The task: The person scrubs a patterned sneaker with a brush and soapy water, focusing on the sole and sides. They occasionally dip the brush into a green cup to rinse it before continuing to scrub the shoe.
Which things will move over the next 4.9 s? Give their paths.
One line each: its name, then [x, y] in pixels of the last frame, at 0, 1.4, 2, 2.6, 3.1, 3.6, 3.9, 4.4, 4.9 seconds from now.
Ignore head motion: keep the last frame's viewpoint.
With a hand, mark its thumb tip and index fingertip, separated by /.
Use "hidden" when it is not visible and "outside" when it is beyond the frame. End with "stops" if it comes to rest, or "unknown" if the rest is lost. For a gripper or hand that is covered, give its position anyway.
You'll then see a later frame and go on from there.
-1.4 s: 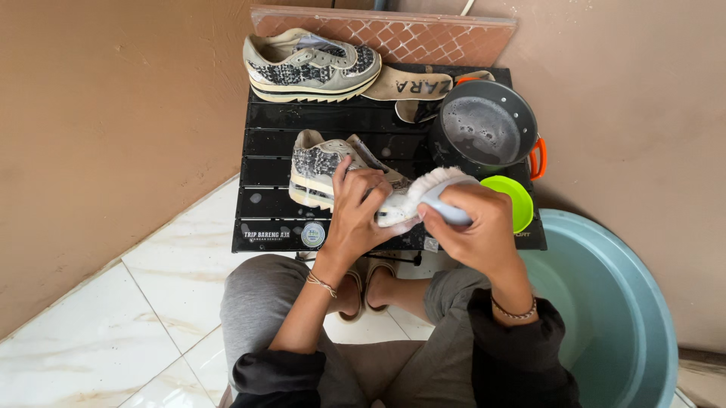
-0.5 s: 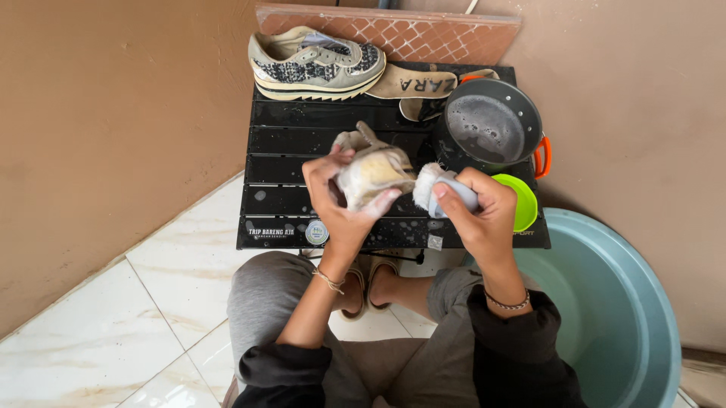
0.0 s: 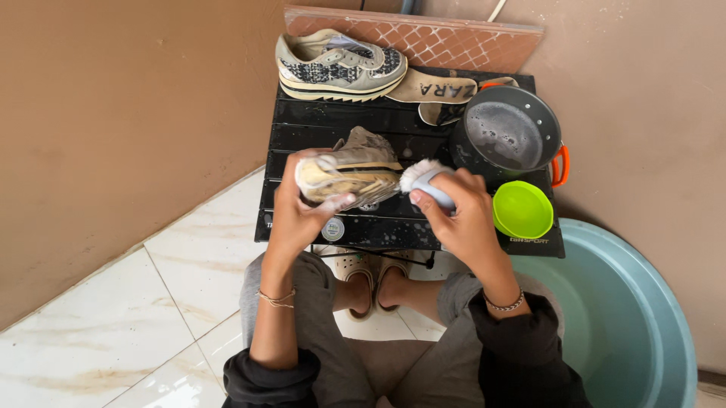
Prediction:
grey patterned sneaker: [352, 173] [416, 159] [422, 158] [418, 156] [417, 155] [408, 157] [384, 158] [403, 161] [412, 147]
light blue scrub brush: [427, 185] [431, 211] [431, 215] [422, 212] [417, 209] [440, 192] [504, 132] [490, 132] [409, 186]
left hand: [357, 199]/[327, 156] [402, 218]/[398, 194] [403, 219]/[400, 195] [400, 215]/[395, 192] [400, 215]/[394, 189] [390, 212]/[379, 173] [378, 200]/[353, 170] [392, 218]/[374, 193] [388, 218]/[390, 186]
right hand: [411, 189]/[430, 202] [413, 213]/[430, 224] [414, 220]/[436, 232] [408, 219]/[429, 230] [394, 218]/[423, 232] [427, 189]/[444, 198] [493, 136]/[501, 132] [481, 136]/[488, 134] [391, 212]/[397, 214]

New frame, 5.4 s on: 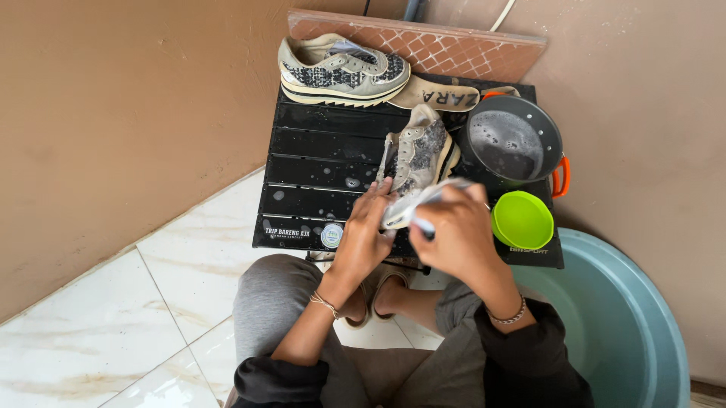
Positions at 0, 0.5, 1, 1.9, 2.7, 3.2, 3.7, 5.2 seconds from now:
grey patterned sneaker: [417, 159] [416, 160] [420, 162] [419, 161] [412, 164] [406, 163] [406, 169] [411, 175]
light blue scrub brush: [423, 205] [401, 216] [428, 210] [416, 211] [425, 198] [410, 209] [422, 193] [419, 209]
left hand: [393, 228]/[398, 198] [391, 225]/[389, 193] [388, 223]/[394, 198] [387, 228]/[389, 204] [381, 234]/[383, 209] [390, 226]/[375, 195] [383, 236]/[383, 184] [383, 243]/[387, 194]
right hand: [413, 225]/[425, 229] [386, 250]/[403, 255] [418, 224]/[431, 228] [404, 232]/[419, 241] [416, 202]/[434, 205] [401, 218]/[409, 220] [409, 199]/[419, 197] [414, 220]/[415, 219]

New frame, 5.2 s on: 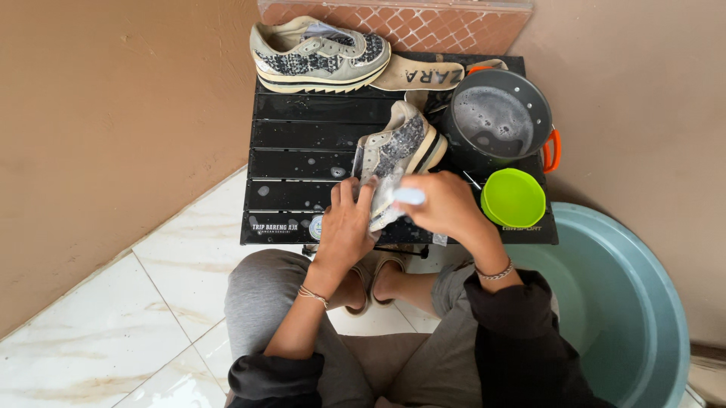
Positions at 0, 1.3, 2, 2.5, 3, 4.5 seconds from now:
light blue scrub brush: [404, 195] [398, 194] [400, 189] [403, 198] [413, 172] [418, 188]
right hand: [400, 207]/[401, 205] [390, 205]/[395, 201] [397, 194]/[396, 193] [396, 208]/[400, 209] [402, 181]/[408, 179] [409, 192]/[414, 191]

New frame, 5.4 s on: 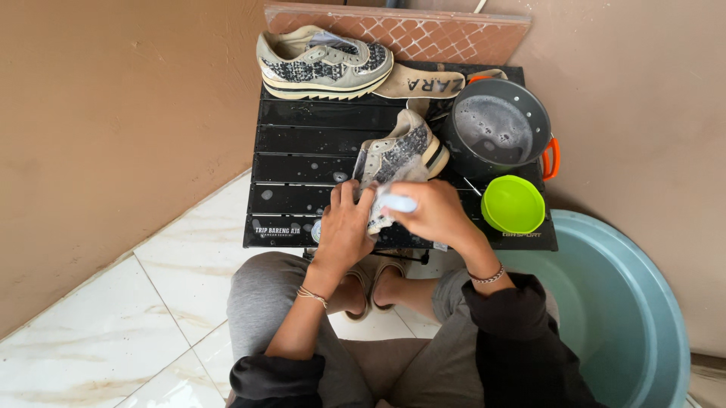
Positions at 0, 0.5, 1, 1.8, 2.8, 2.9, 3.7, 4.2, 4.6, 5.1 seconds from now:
light blue scrub brush: [395, 203] [404, 201] [411, 180] [417, 190] [430, 169] [443, 168] [427, 167] [387, 208] [396, 206] [420, 179]
left hand: [368, 232]/[373, 187] [368, 232]/[376, 188] [368, 233]/[372, 186] [359, 228]/[369, 188] [355, 229]/[368, 189] [354, 227]/[369, 189] [362, 232]/[369, 188] [358, 228]/[366, 187] [364, 230]/[369, 185] [378, 228]/[344, 162]
right hand: [383, 208]/[390, 210] [396, 213]/[399, 208] [402, 189]/[402, 185] [403, 198]/[414, 197] [416, 169]/[427, 169] [427, 161]/[436, 162] [417, 176]/[428, 171] [376, 216]/[385, 217] [387, 215]/[400, 215] [407, 171]/[421, 182]

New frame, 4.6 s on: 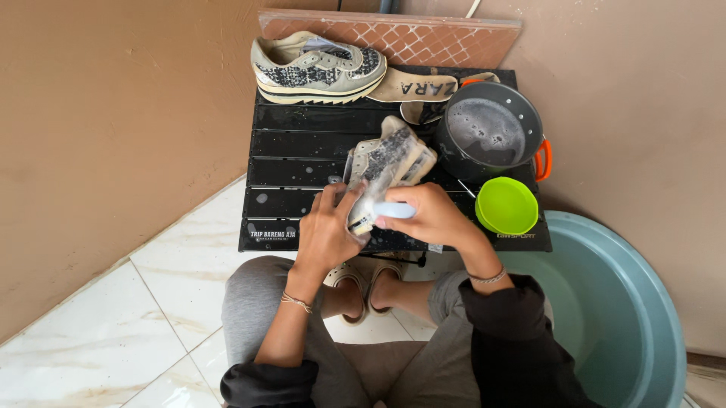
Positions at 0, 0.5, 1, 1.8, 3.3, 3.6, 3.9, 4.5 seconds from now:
grey patterned sneaker: [387, 172] [379, 173] [373, 173] [363, 166] [360, 159] [353, 155] [357, 168] [357, 165]
light blue scrub brush: [390, 210] [414, 182] [415, 176] [399, 213] [396, 200] [406, 187] [408, 186] [383, 190]
left hand: [359, 233]/[364, 189] [373, 231]/[339, 166] [370, 219]/[346, 182] [365, 236]/[362, 189] [370, 218]/[354, 179] [363, 213]/[337, 175] [367, 194]/[333, 177] [321, 196]/[343, 189]
right hand: [382, 218]/[395, 218] [401, 175]/[416, 186] [412, 171]/[419, 185] [391, 239]/[408, 241] [380, 222]/[400, 229] [391, 205]/[409, 212] [396, 192]/[409, 205] [361, 214]/[375, 219]

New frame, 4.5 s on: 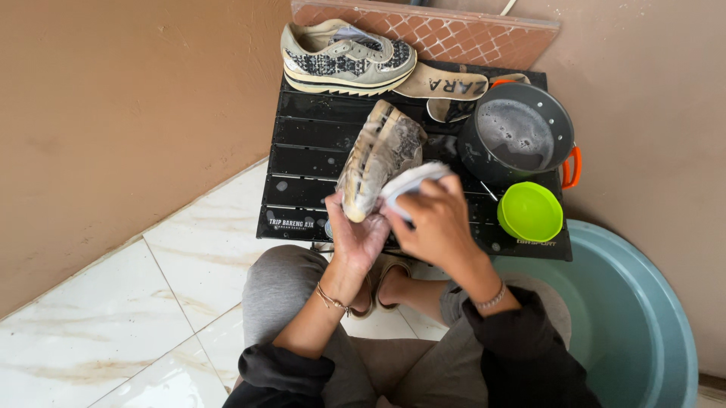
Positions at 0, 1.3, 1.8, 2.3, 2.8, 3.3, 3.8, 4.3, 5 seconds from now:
grey patterned sneaker: [380, 159] [410, 164] [405, 173] [409, 160] [416, 166] [407, 174] [399, 175] [403, 175] [411, 182]
light blue scrub brush: [411, 186] [394, 191] [429, 164] [400, 180] [394, 196] [415, 169] [447, 151] [469, 141] [506, 130]
left hand: [342, 187]/[364, 182] [363, 211]/[390, 214] [363, 206]/[346, 210] [394, 219]/[371, 186] [379, 224]/[374, 192] [383, 221]/[372, 184] [374, 188]/[345, 186] [379, 194]/[344, 186] [389, 209]/[348, 189]
right hand: [387, 209]/[400, 214] [377, 192]/[397, 199] [412, 189]/[423, 193] [384, 203]/[386, 201] [388, 216]/[392, 221] [395, 193]/[403, 198] [430, 182]/[429, 169] [451, 158]/[464, 157] [483, 142]/[499, 143]

